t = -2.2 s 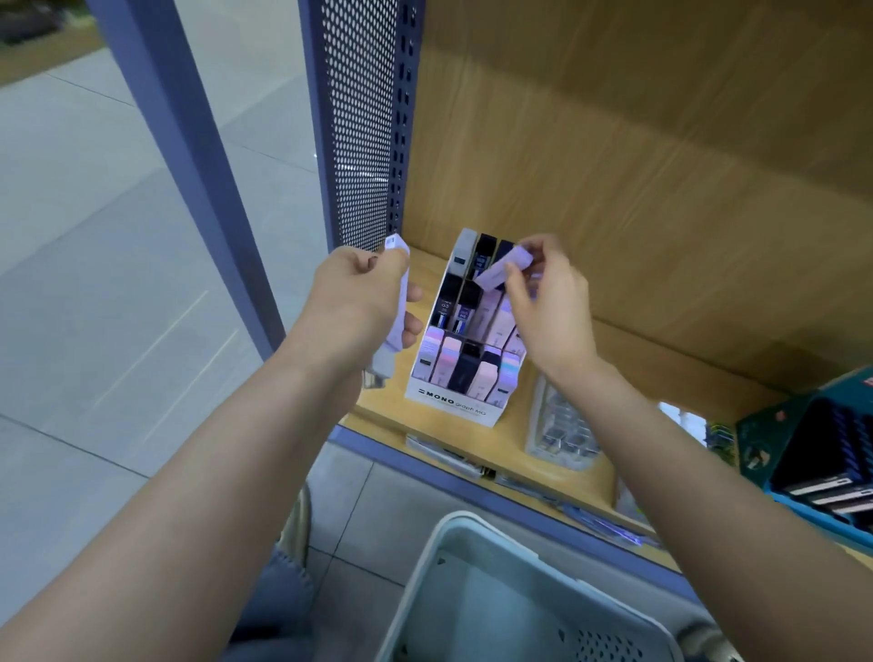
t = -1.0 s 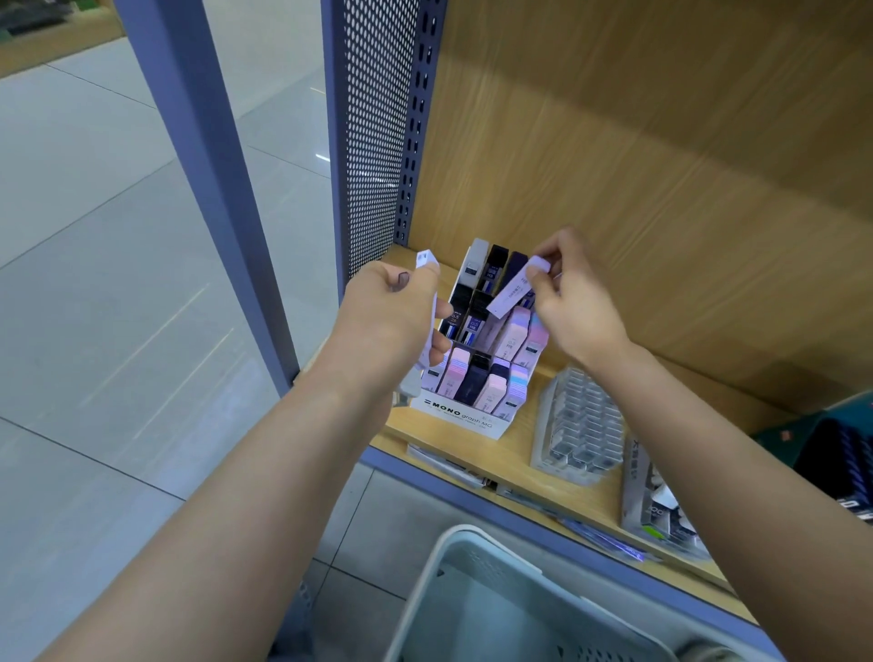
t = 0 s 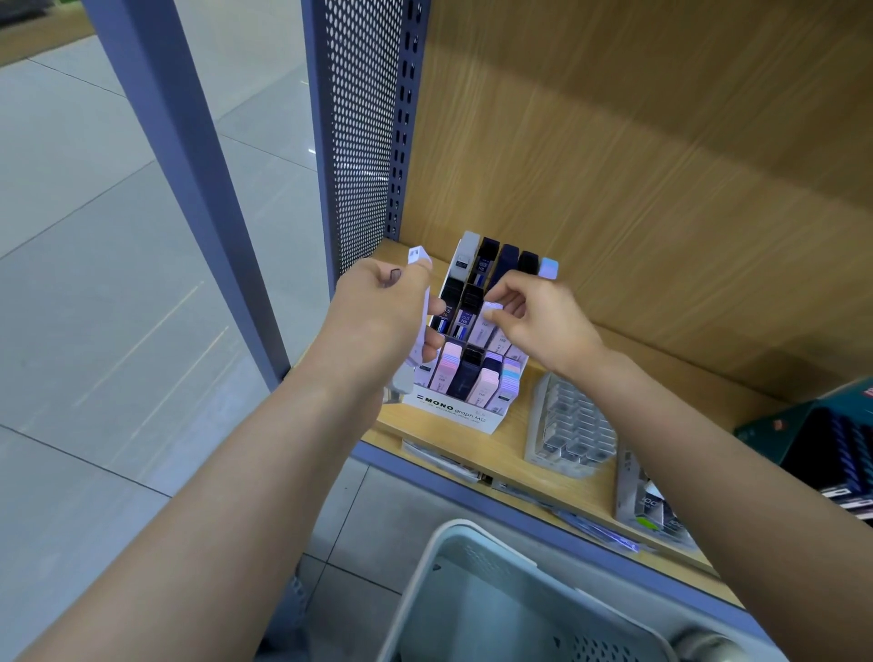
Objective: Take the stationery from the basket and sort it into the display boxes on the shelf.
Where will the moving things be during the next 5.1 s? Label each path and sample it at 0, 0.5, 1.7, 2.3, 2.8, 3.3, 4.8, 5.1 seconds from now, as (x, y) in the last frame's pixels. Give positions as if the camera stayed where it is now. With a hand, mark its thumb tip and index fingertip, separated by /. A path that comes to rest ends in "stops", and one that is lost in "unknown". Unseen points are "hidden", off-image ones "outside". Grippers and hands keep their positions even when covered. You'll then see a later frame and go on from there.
lilac pencil lead case: (419, 300) (438, 312) (535, 290) (478, 301) (509, 289) (492, 318) stops
white-capped pencil lead case: (404, 375) (404, 381) (407, 393) (382, 392) (410, 363) (419, 331) (621, 351) (744, 429)
clear pencil lead case: (390, 394) (392, 404) hidden hidden (399, 380) (404, 380) (523, 438) (579, 490)
left hand: (424, 249)/(425, 273) (445, 261)/(454, 285) (451, 283)/(453, 293) (444, 288)/(447, 302) (400, 300)/(411, 311) (407, 286)/(421, 272) (542, 333)/(553, 338) (588, 425)/(598, 424)
right hand: (489, 309)/(488, 302) (496, 280)/(496, 278) (570, 279)/(567, 266) (503, 287)/(496, 275) (529, 276)/(519, 263) (502, 297)/(491, 283) (620, 369)/(630, 375) (749, 421)/(768, 416)

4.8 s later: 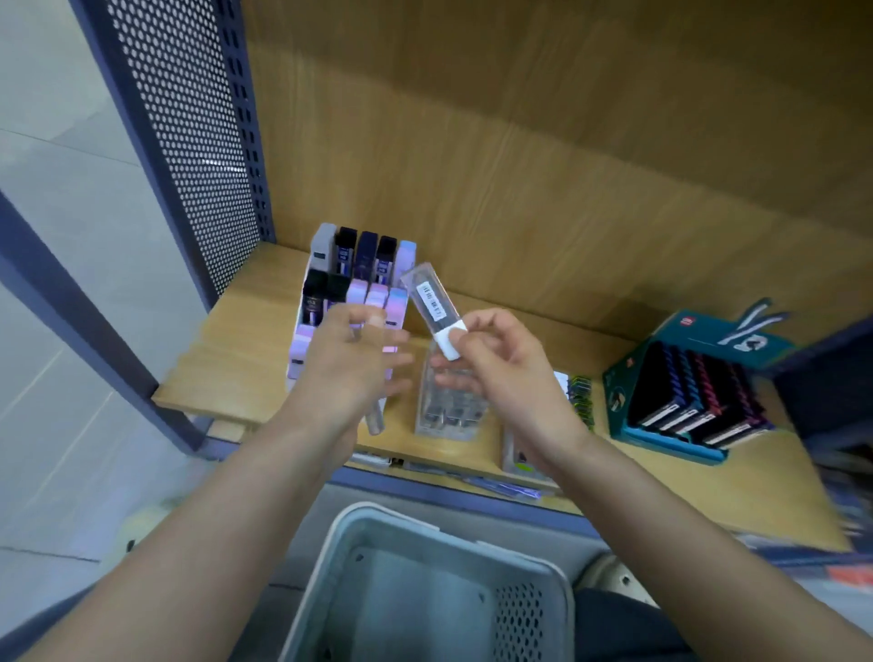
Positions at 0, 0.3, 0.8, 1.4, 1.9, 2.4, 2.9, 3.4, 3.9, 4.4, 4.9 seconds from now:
white-capped pencil lead case: (436, 311) (561, 365) (556, 438) (546, 436) (563, 439) hidden hidden hidden hidden hidden hidden
clear pencil lead case: (374, 407) (443, 446) (478, 439) (521, 431) (500, 443) (512, 421) (458, 412) (444, 405) stops
left hand: (377, 307)/(392, 310) (445, 387)/(455, 384) (504, 375)/(521, 379) (528, 407)/(535, 416) (501, 430)/(491, 414) (439, 400)/(451, 390) (419, 413)/(442, 381) (407, 413)/(433, 385) (403, 397)/(438, 374) stops
right hand: (449, 329)/(454, 332) (569, 358)/(583, 351) (556, 431)/(548, 421) (543, 420)/(537, 403) (499, 479)/(510, 476) (534, 403)/(520, 395) (470, 397)/(470, 388) (438, 398)/(441, 388) (436, 413)/(439, 408) (448, 408)/(441, 398) (439, 395)/(438, 389)

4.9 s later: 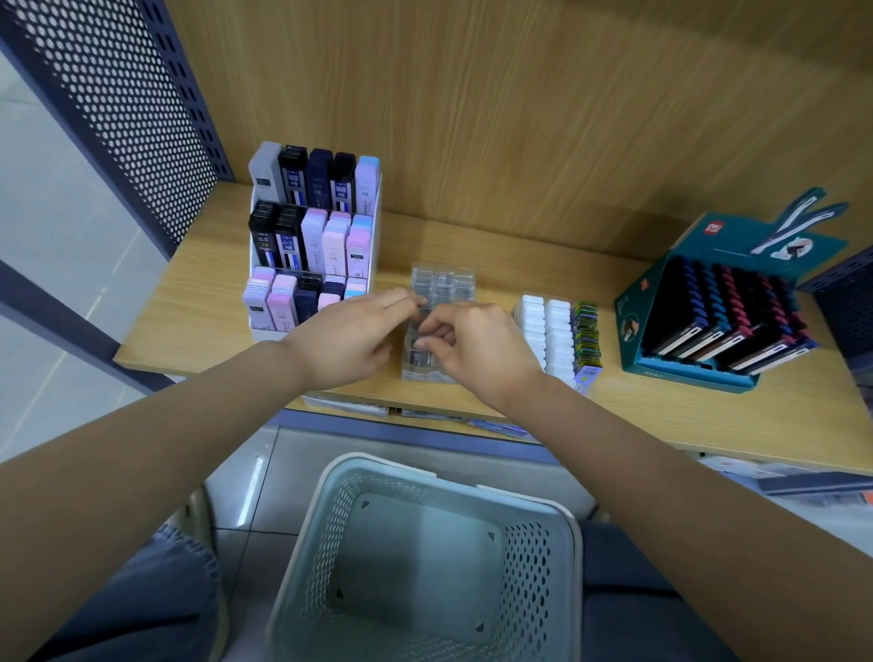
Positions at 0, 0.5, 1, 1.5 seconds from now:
right hand: (417, 335)/(417, 328) (419, 352)/(427, 353) (427, 350)/(429, 346) (451, 341)/(452, 334)

